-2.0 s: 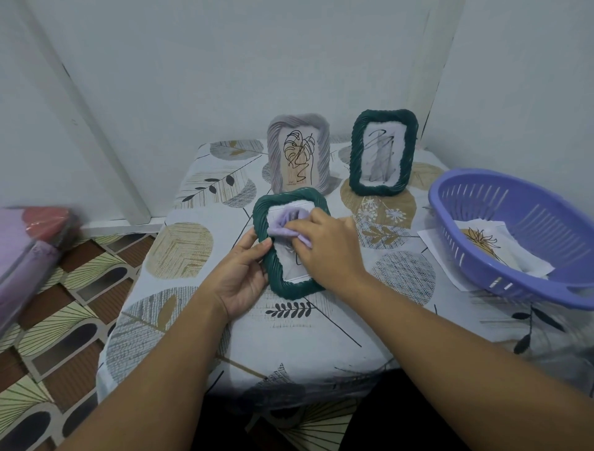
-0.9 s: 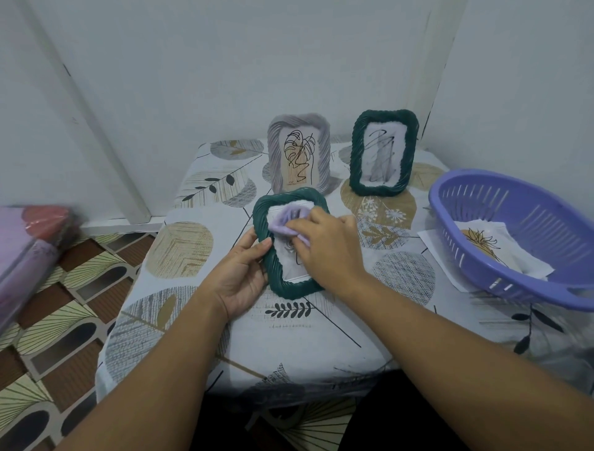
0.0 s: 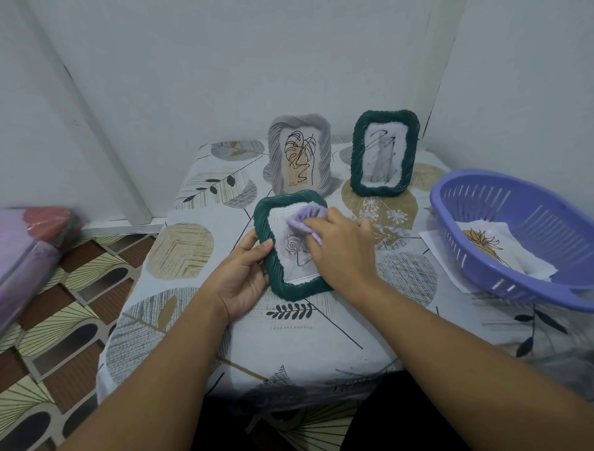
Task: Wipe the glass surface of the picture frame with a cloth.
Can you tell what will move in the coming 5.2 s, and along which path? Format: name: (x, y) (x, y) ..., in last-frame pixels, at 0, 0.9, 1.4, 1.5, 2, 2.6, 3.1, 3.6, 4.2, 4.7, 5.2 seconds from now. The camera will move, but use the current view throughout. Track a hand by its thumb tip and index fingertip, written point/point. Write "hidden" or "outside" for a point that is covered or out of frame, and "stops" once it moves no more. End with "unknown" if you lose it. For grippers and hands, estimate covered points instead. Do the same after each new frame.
lavender cleaning cloth: (305, 219) (302, 217) (318, 228) (317, 224) (315, 220) (314, 233) (310, 246) (307, 233) (302, 252) (310, 247) (304, 248)
right hand: (311, 229)/(306, 222) (306, 229)/(300, 221) (322, 237)/(318, 230) (321, 230)/(318, 224) (320, 231)/(315, 223) (319, 245)/(313, 234) (317, 258)/(309, 248) (310, 244)/(304, 235) (307, 265)/(301, 257) (315, 256)/(308, 248) (304, 259)/(298, 251)

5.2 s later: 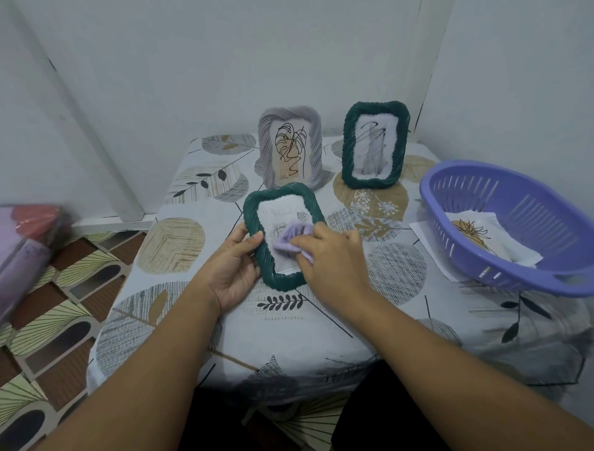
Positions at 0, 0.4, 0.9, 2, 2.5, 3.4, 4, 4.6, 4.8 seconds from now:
lavender cleaning cloth: (294, 240) (288, 239) (299, 249) (305, 219) (308, 226) (316, 221) (313, 219) (344, 222) (337, 231)
right hand: (295, 251)/(289, 243) (291, 251)/(285, 247) (304, 260)/(296, 252) (309, 225)/(304, 219) (312, 233)/(307, 226) (320, 227)/(313, 222) (316, 225)/(307, 217) (342, 223)/(346, 234) (334, 226)/(329, 226)

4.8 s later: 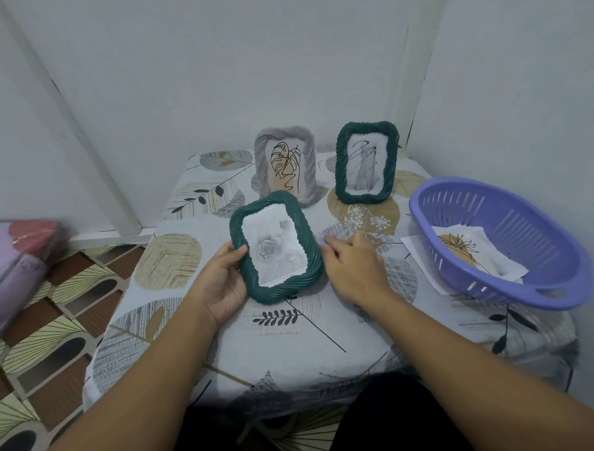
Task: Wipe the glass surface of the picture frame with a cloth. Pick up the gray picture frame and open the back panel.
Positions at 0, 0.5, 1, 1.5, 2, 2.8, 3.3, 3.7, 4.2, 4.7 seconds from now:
green picture frame with rose print: (276, 246) (263, 232) (248, 232) (203, 195) (203, 185) stops
lavender cleaning cloth: (331, 245) (337, 263) stops
gray picture frame: (286, 167) (286, 167) (286, 167) (286, 167) (286, 167) (286, 167) (286, 167) (285, 167) (290, 165) (270, 192)
left hand: (250, 254)/(255, 242) (236, 235)/(238, 222) (217, 223)/(230, 217) (184, 200)/(191, 187) (189, 193)/(194, 187) (191, 188)/(180, 190) (243, 169)/(247, 166) (263, 172)/(260, 162) (263, 170)/(267, 165) (234, 199)/(238, 188)
right hand: (327, 242)/(323, 242) (303, 218)/(299, 226) (285, 217)/(280, 222) (243, 201)/(237, 186) (236, 195)/(232, 180) (247, 200)/(248, 192) (303, 185)/(304, 176) (313, 186)/(321, 170) (317, 184)/(312, 175) (307, 205)/(299, 204)

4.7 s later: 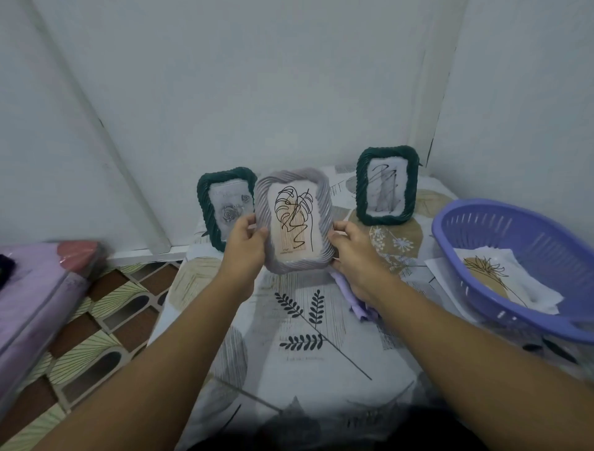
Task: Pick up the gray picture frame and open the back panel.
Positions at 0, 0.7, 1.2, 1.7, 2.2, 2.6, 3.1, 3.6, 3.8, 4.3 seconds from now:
lavender cleaning cloth: (355, 296) (355, 296) (355, 296) (355, 296) (355, 296) (355, 296) (355, 281) (285, 260) (255, 280) (202, 306)
gray picture frame: (294, 220) (271, 247) (241, 266) (261, 286) (276, 299) (281, 310) stops
brown cardboard back panel: hidden hidden (243, 261) (258, 288) (275, 299) (280, 309) stops
left hand: (261, 228)/(265, 217) (271, 244)/(257, 243) (234, 270)/(237, 270) (222, 268)/(238, 277) (260, 293)/(247, 288) (264, 305)/(239, 295) (257, 295)/(242, 290) (273, 241)/(294, 257) (255, 254)/(261, 256) (207, 301)/(177, 283)
right hand: (330, 232)/(322, 231) (303, 262)/(297, 257) (265, 282)/(263, 272) (262, 287)/(307, 246) (281, 299)/(306, 265) (292, 296)/(307, 280) (348, 297)/(343, 270) (303, 254)/(296, 242) (274, 261)/(276, 249) (278, 302)/(289, 286)

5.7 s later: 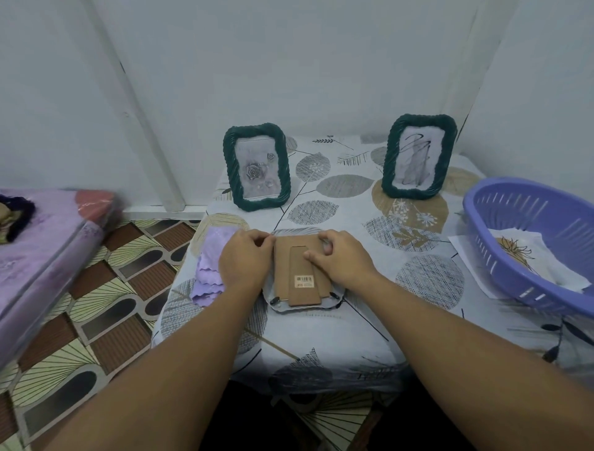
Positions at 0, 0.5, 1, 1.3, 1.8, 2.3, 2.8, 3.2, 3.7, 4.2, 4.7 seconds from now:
left hand: (269, 233)/(271, 236) (268, 234)/(270, 237) (290, 235)/(280, 232) (304, 243)/(287, 233) (307, 246)/(290, 239) (299, 242)/(287, 236) (276, 297)/(278, 292) (284, 305)/(277, 297) (276, 307)/(281, 299) (289, 285)/(288, 272) (301, 289)/(297, 273)
right hand: (306, 251)/(319, 234) (305, 251)/(320, 232) (325, 235)/(317, 228) (327, 235)/(316, 234) (325, 239)/(323, 239) (314, 262)/(315, 254) (319, 290)/(322, 274) (328, 295)/(332, 282) (328, 295)/(332, 282) (327, 296)/(331, 282) (332, 301)/(336, 293)

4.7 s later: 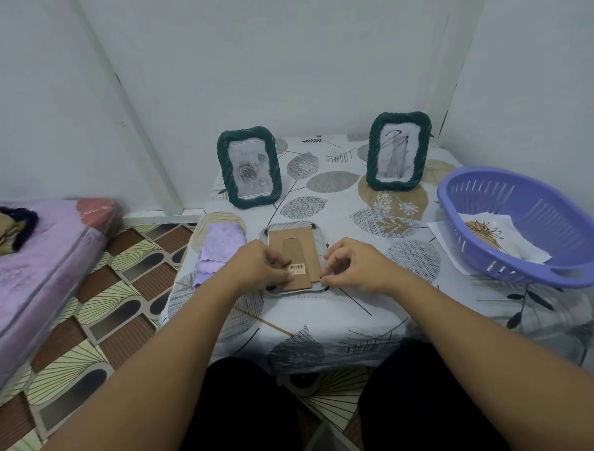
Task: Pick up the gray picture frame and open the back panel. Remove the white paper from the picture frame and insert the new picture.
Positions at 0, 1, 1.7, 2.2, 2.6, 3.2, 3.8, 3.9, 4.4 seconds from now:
brown cardboard back panel: (294, 258) (294, 258) (293, 256) (290, 256) (291, 253) (294, 232) (352, 236) (353, 241) (353, 252)
left hand: (294, 275)/(289, 262) (294, 276)/(288, 264) (270, 252)/(270, 251) (263, 252)/(268, 246) (264, 254)/(271, 247) (269, 255)/(264, 262) (270, 254)/(267, 248) stops
right hand: (321, 284)/(324, 277) (325, 282)/(322, 280) (279, 253)/(303, 239) (272, 253)/(306, 236) (273, 247)/(303, 237) (287, 225)/(308, 220) (337, 232)/(362, 222) (339, 239)/(363, 229) (341, 247)/(364, 242)

